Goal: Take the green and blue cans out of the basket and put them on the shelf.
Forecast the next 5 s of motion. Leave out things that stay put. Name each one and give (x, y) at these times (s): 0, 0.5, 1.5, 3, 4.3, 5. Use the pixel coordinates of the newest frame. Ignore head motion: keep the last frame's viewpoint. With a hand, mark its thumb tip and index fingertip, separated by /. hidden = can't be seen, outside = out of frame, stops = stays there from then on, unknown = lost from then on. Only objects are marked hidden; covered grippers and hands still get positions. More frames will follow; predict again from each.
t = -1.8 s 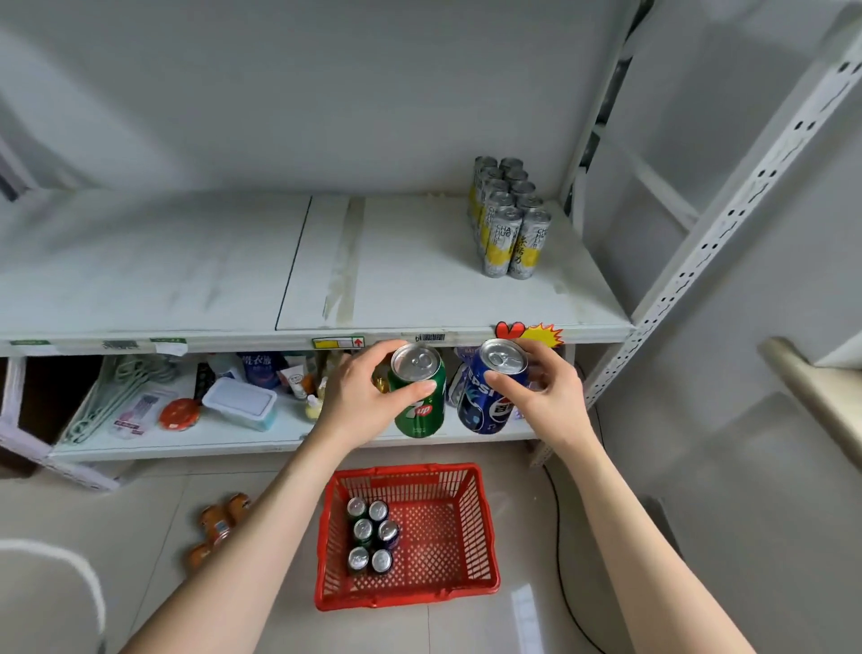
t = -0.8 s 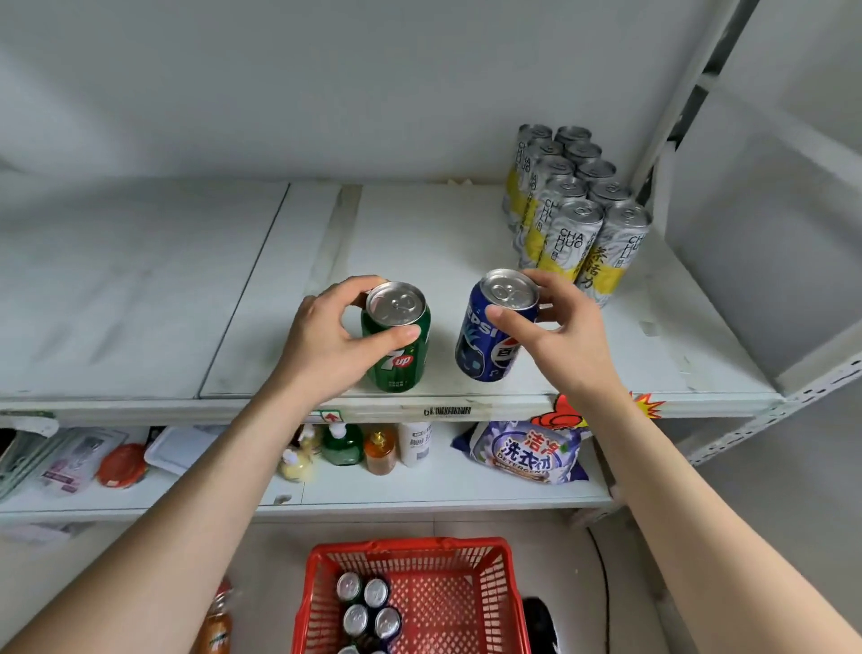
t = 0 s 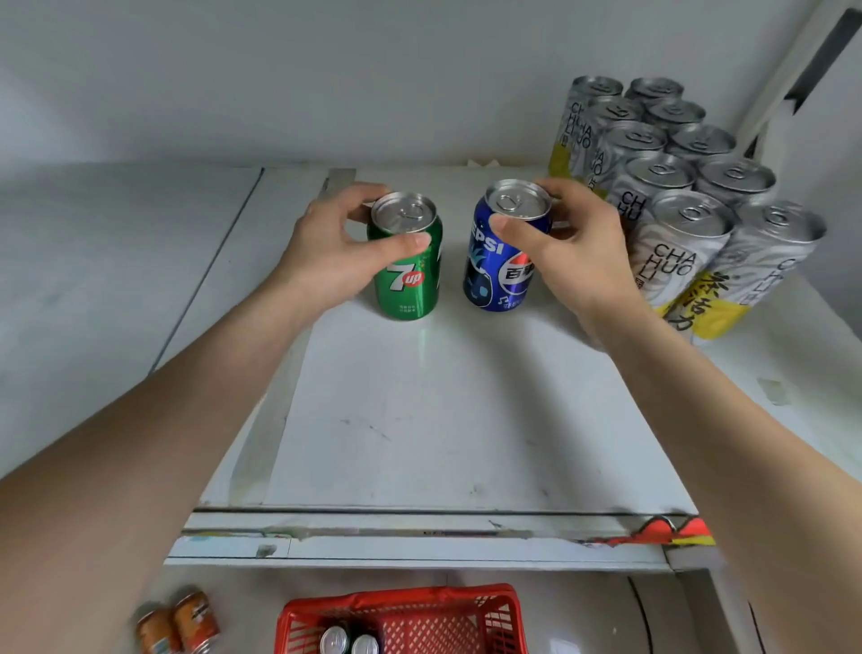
green 7up can: (405, 256) (405, 210) (412, 193) (411, 159) stops
blue Pepsi can: (506, 245) (492, 212) (472, 188) (466, 162) stops
left hand: (425, 236)/(401, 196) (423, 187)/(401, 158) (421, 227)/(393, 182) (419, 189)/(393, 149) (388, 217)/(355, 176) (335, 416)/(294, 334)
right hand: (496, 215)/(521, 189) (480, 180)/(508, 157) (482, 210)/(509, 190) (452, 198)/(474, 168) (451, 210)/(491, 158) (425, 405)/(468, 315)

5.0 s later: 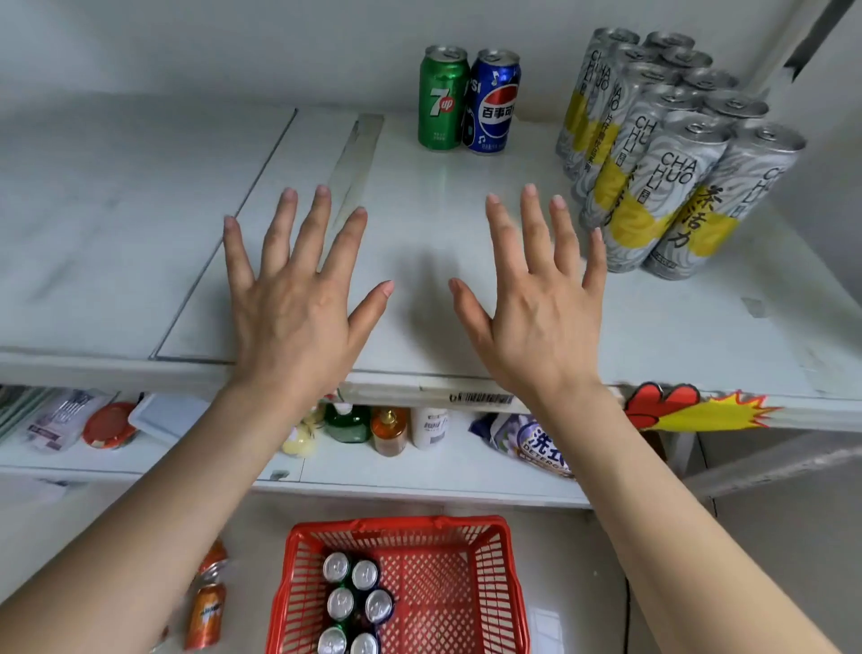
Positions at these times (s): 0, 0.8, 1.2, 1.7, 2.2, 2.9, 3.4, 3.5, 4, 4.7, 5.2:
green 7up can with lime stripe: (341, 607) (341, 607) (341, 607) (341, 607) (341, 607) (344, 603) (337, 612) (335, 615) (311, 650) outside hidden
blue Pepsi can: (379, 610) (379, 610) (379, 610) (379, 610) (379, 610) (377, 604) (381, 607) (378, 612) (378, 634) outside hidden
left hand: (387, 278)/(352, 213) outside outside outside/(328, 619) (354, 619)/(337, 588) (354, 612)/(335, 588) (347, 623)/(329, 592) (345, 627)/(327, 594) outside/(306, 615) outside unknown
right hand: (461, 278)/(502, 203) outside outside outside/(394, 610) (376, 625)/(395, 580) (370, 623)/(380, 585) (372, 627)/(385, 586) (369, 631)/(383, 590) outside/(384, 602) outside outside

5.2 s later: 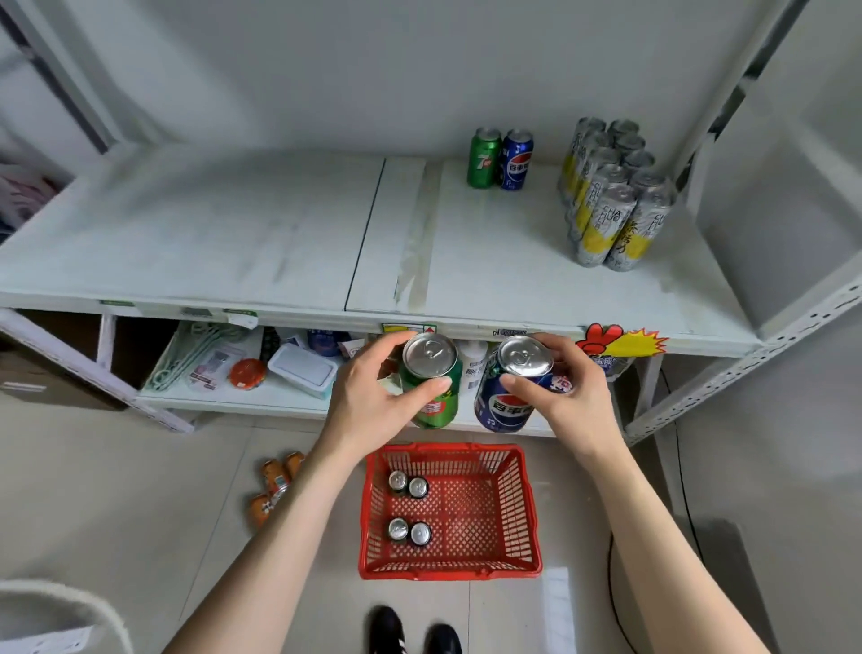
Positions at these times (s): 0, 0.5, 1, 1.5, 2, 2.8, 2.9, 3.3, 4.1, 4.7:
green 7up can with lime stripe: (431, 380) (448, 270) (485, 221) (486, 211) (483, 208) (487, 195) (487, 192) (489, 179) stops
blue Pepsi can: (512, 384) (514, 279) (534, 221) (527, 211) (526, 211) (522, 200) (522, 198) (519, 184) stops
left hand: (445, 379)/(420, 336) (463, 274)/(440, 244) (491, 223)/(470, 203) (492, 209)/(473, 190) (490, 213)/(464, 186) (489, 216)/(474, 192) (490, 212)/(474, 187) (491, 197)/(474, 174) (487, 189)/(469, 166) (464, 246)/(445, 217)
right hand: (501, 379)/(524, 343) (504, 276)/(526, 252) (522, 220)/(536, 201) (514, 204)/(532, 188) (516, 211)/(537, 188) (513, 214)/(532, 192) (514, 209)/(532, 188) (511, 194)/(532, 174) (507, 188)/(529, 171) (502, 241)/(523, 208)

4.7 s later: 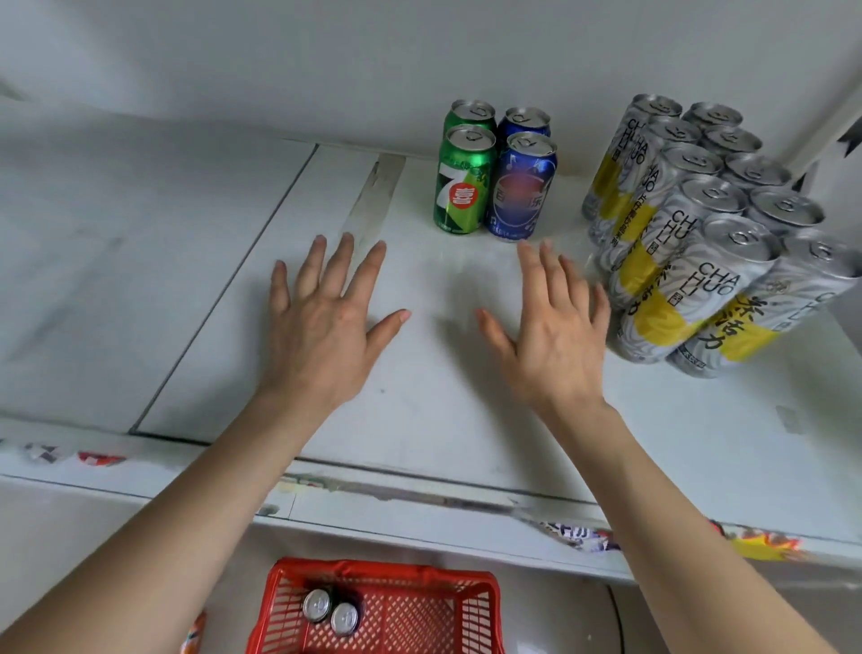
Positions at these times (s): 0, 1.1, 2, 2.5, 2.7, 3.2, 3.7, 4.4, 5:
green 7up can: (318, 605) (318, 605) (318, 605) (318, 605) (318, 605) (320, 607) (321, 628) outside outside
blue Pepsi can: (345, 618) (345, 618) (345, 618) (345, 618) (345, 618) (346, 618) (364, 626) outside outside
left hand: (404, 309)/(375, 248) outside (319, 646)/(306, 604) (325, 622)/(317, 585) (326, 619)/(315, 583) (325, 619)/(314, 587) (328, 640)/(314, 605) outside/(299, 625) outside
right hand: (482, 304)/(527, 243) outside outside/(371, 617) (346, 645)/(364, 599) (345, 638)/(360, 592) (342, 637)/(350, 595) (352, 643)/(372, 606) outside/(384, 623) outside

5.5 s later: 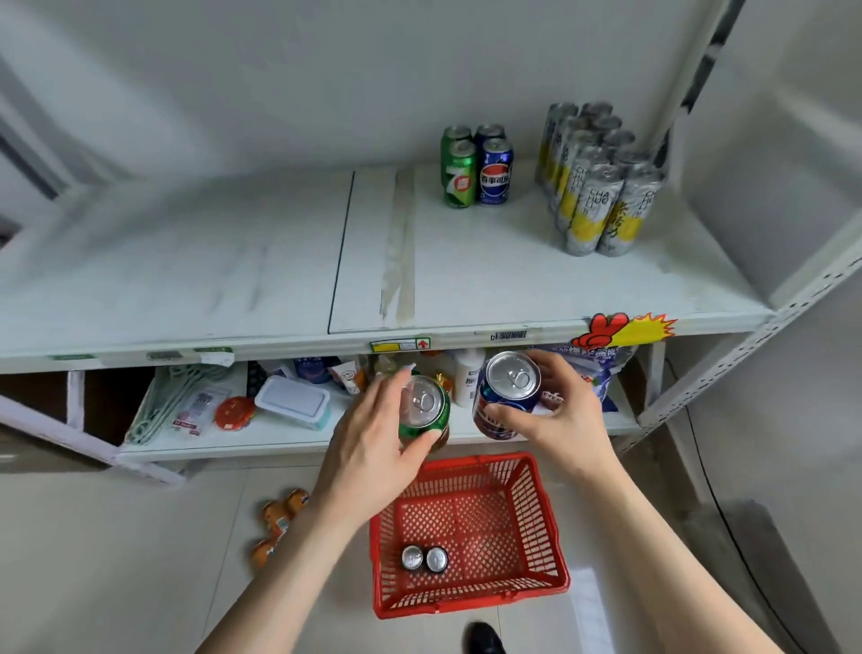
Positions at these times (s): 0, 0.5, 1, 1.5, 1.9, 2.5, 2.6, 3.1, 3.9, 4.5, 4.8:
green 7up can: (423, 411) (450, 269) (469, 247) (468, 247) (464, 253) (466, 232) (468, 227) (468, 202) stops
blue Pepsi can: (506, 395) (534, 268) (523, 252) (517, 248) (516, 250) (510, 231) (509, 226) (506, 203) (502, 191) stops
left hand: (436, 429)/(410, 366) (460, 284)/(436, 233) (476, 255)/(460, 216) (477, 250)/(459, 216) (479, 286)/(448, 247) (474, 261)/(456, 230) (475, 256)/(457, 224) (477, 226)/(455, 199) (474, 215)/(452, 190) (457, 271)/(434, 244) (437, 319)/(416, 287)
right hand: (488, 412)/(514, 358) (517, 281)/(540, 239) (507, 257)/(529, 229) (501, 254)/(522, 225) (504, 280)/(540, 232) (498, 252)/(517, 219) (497, 245)/(517, 214) (495, 219)/(516, 191) (492, 206)/(514, 178) (495, 265)/(514, 230) (487, 309)/(509, 274)

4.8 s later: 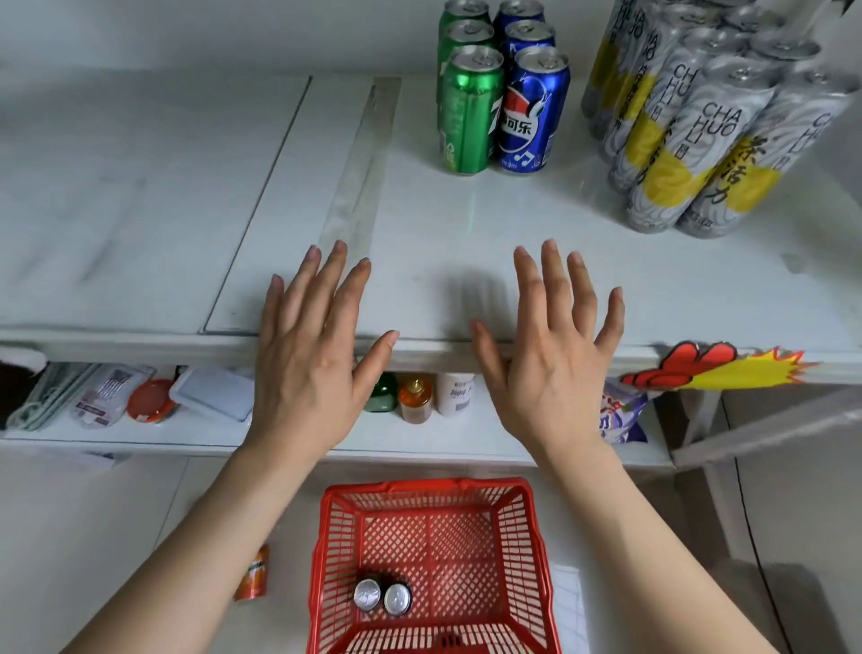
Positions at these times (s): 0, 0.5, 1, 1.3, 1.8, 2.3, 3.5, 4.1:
green 7up can: (368, 593) (368, 593) (368, 593) (368, 593) (368, 593) (371, 596) (355, 615) (430, 586)
blue Pepsi can: (397, 599) (397, 599) (397, 599) (397, 599) (397, 599) (396, 599) (401, 608) (517, 561)
left hand: (389, 327)/(358, 263) (328, 604)/(317, 537) outside/(339, 625) (357, 641)/(345, 595) (376, 611)/(370, 568) (374, 612)/(372, 569) (358, 639)/(357, 588) (444, 625)/(427, 538)
right hand: (484, 315)/(530, 254) (427, 601)/(474, 539) outside/(432, 627) (400, 653)/(420, 599) (399, 620)/(408, 571) (390, 619)/(398, 577) (391, 637)/(402, 584) (502, 610)/(511, 519)

